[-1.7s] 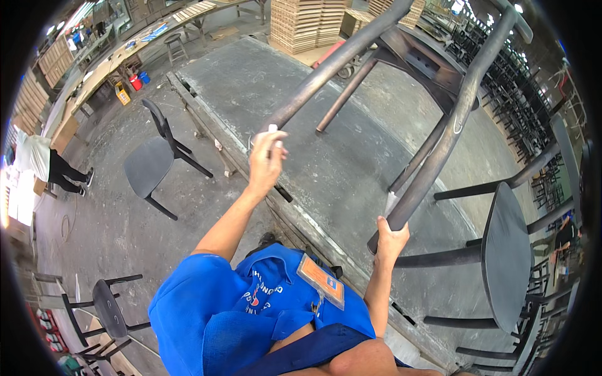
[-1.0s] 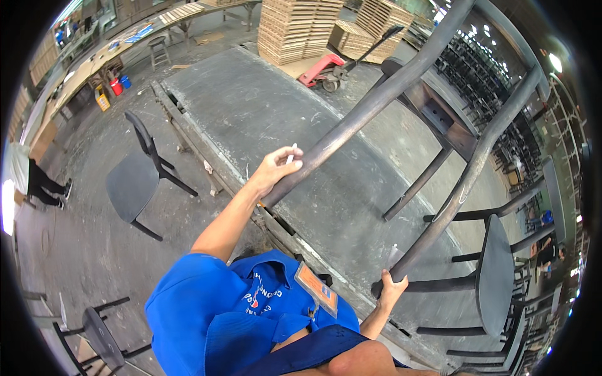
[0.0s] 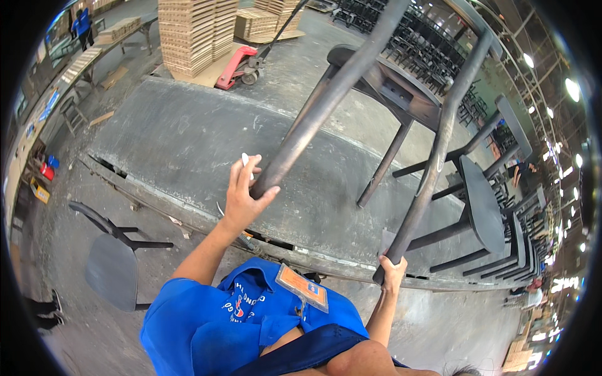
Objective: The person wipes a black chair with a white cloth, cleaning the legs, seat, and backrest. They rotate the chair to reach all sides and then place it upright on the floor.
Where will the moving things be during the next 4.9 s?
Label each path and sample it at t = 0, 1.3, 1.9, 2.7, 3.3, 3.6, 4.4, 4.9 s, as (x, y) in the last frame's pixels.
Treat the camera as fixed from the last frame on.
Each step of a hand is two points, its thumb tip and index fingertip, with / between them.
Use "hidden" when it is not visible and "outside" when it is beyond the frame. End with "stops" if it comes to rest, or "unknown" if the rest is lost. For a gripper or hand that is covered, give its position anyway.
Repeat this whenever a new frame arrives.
black wooden chair: (393, 86) (392, 108) (357, 106) (393, 111) (396, 108) (398, 107) (397, 96) (395, 103)
white chalk stick: (245, 160) (315, 254) (241, 281) (249, 194) (338, 170) (424, 152) (463, 142) (434, 156)
small white sanding pad: (388, 241) hidden (371, 177) hidden hidden (428, 192) hidden hidden
left hand: (275, 190)/(257, 158) (339, 266)/(313, 241) (272, 274)/(244, 271) (269, 201)/(249, 185) (340, 179)/(340, 164) (418, 155)/(422, 149) (463, 147)/(464, 141) (430, 158)/(432, 151)
right hand: (382, 258)/(385, 256) (310, 293)/(309, 262) (364, 188)/(366, 183) (429, 210)/(433, 208) (427, 205)/(431, 204) (423, 208)/(428, 206) (427, 194)/(430, 194) (425, 202)/(429, 198)

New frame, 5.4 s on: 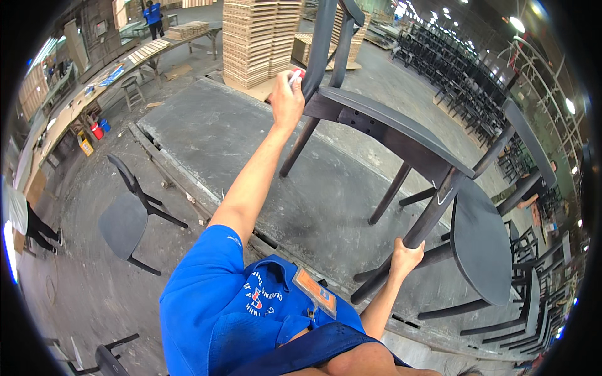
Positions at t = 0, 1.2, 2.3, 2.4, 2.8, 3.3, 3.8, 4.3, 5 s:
black wooden chair: (390, 132) (375, 166) (373, 141) (372, 142) (367, 141) (370, 177) (362, 177) (350, 167) (344, 167)
white chalk stick: (294, 77) (258, 62) (282, 67) (282, 67) (243, 169) (223, 243) (235, 244) (247, 244) hidden
small white sanding pad: hidden (388, 251) (423, 245) (433, 240) hidden hidden hidden hidden hidden
air blow gun with hose: hidden hidden hidden hidden hidden (239, 224) (239, 224) (228, 213) (107, 265)
left hand: (299, 78)/(292, 74) (249, 53)/(254, 59) (287, 71)/(293, 73) (287, 71)/(293, 74) (278, 67)/(285, 70) (226, 236)/(226, 242) (243, 239)/(246, 239) (236, 225)/(227, 223) (132, 288)/(125, 248)
right hand: (401, 239)/(409, 240) (373, 265)/(387, 264) (417, 236)/(417, 239) (436, 229)/(427, 233) (436, 185)/(437, 199) (434, 217)/(434, 224) (437, 220)/(433, 226) (413, 238)/(412, 236) (400, 241)/(404, 235)

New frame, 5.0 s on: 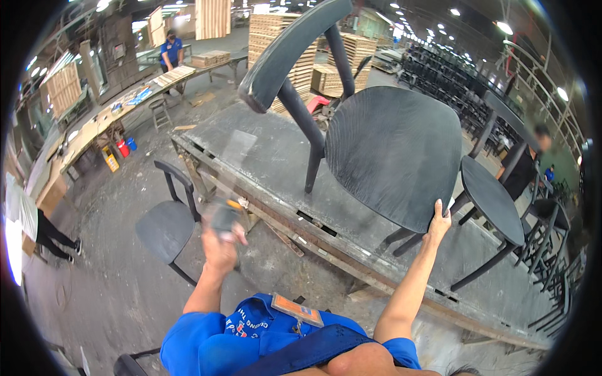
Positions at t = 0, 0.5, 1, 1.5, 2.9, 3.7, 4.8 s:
black wooden chair: (393, 155) (387, 166) (388, 176) (389, 176) (387, 170) (381, 170) (380, 170)
small white sanding pad: hidden (445, 223) (438, 234) (439, 231) stops
air blow gun with hose: (226, 212) (309, 193) (366, 117) (375, 150) (352, 157) (292, 231) hidden
left hand: (248, 237)/(235, 206) (305, 220)/(302, 194) (375, 137)/(362, 129) (370, 173)/(365, 161) (349, 173)/(337, 153) (302, 229)/(304, 233) (305, 225)/(304, 220)
right hand: (438, 200)/(439, 201) (433, 221)/(433, 222) (425, 235)/(424, 234) (427, 233)/(425, 232) (427, 229)/(427, 227) (425, 231)/(425, 230) (424, 234)/(427, 231)

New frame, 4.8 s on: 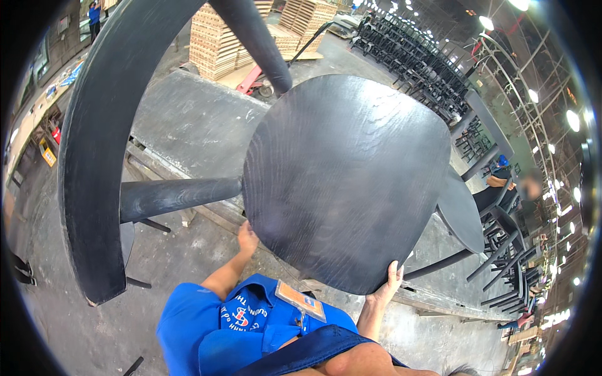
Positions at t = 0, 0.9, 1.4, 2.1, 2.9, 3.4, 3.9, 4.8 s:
black wooden chair: (346, 180) (347, 183) (344, 184) (344, 182) (344, 178) (349, 173) (351, 171) (349, 160)
small white sanding pad: (410, 256) (406, 253) (402, 255) (404, 251) (406, 244) (409, 246) hidden hidden
left hand: (253, 226)/(252, 220) (347, 135)/(344, 100) (386, 119)/(383, 85) (370, 128)/(370, 97) (298, 215)/(293, 182) (329, 172)/(313, 135) (319, 203)/(315, 168) (248, 253)/(248, 251)
right hand: (395, 262)/(395, 254) (391, 260)/(391, 253) (386, 263)/(386, 259) (390, 258)/(389, 253) (395, 249)/(393, 243) (398, 248)/(397, 241) (402, 252)/(398, 245) (417, 220)/(410, 220)

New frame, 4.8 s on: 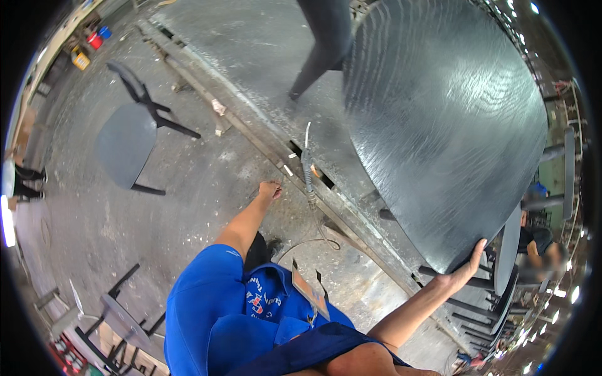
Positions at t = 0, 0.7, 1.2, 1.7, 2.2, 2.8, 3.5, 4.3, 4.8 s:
black wooden chair: (442, 127) (425, 119) (427, 128) (426, 129) (425, 130) (422, 136) (420, 133) (427, 129) (425, 124)
white chalk stick: (288, 170) (275, 169) (352, 136) (385, 108) (374, 88) (470, 124) (493, 67) (465, 19) (527, 122)
small white sanding pad: hidden hidden hidden hidden hidden (432, 273) (452, 258) (457, 251) (461, 246)
left hand: (279, 182)/(279, 180) (277, 174)/(272, 173) (339, 135)/(346, 127) (387, 121)/(395, 106) (374, 96)/(371, 88) (474, 122)/(478, 98) (510, 73)/(496, 38) (485, 25)/(468, 19) (538, 128)/(539, 108)
right hand: (486, 239)/(474, 231) (467, 244)/(463, 233) (447, 255)/(448, 240) unknown

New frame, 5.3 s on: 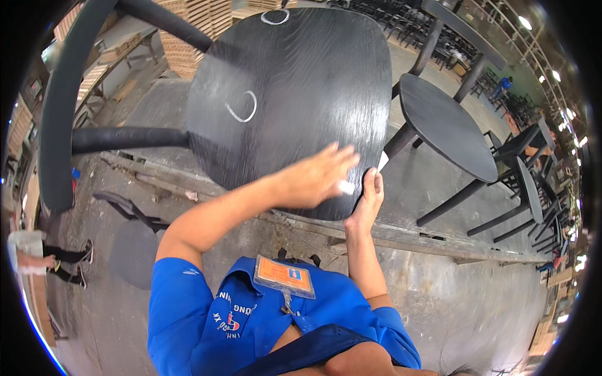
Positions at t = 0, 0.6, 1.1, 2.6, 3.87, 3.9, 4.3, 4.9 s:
black wooden chair: (292, 111) (294, 108) (284, 124) outside (105, 346) (106, 346) (122, 360) (136, 370)
white chalk stick: (346, 187) (279, 227) (120, 163) outside outside outside outside outside
small white sanding pad: (383, 161) (382, 154) (404, 123) hidden hidden hidden hidden (115, 332)
left hand: (340, 191)/(350, 170) (270, 226)/(267, 219) (114, 171)/(121, 164) outside outside outside outside outside
right hand: (374, 169)/(364, 171) (377, 158)/(367, 153) (404, 130)/(388, 124) outside/(288, 365) (70, 324)/(69, 311) (71, 324)/(71, 313) (97, 336)/(100, 330) (118, 334)/(117, 334)

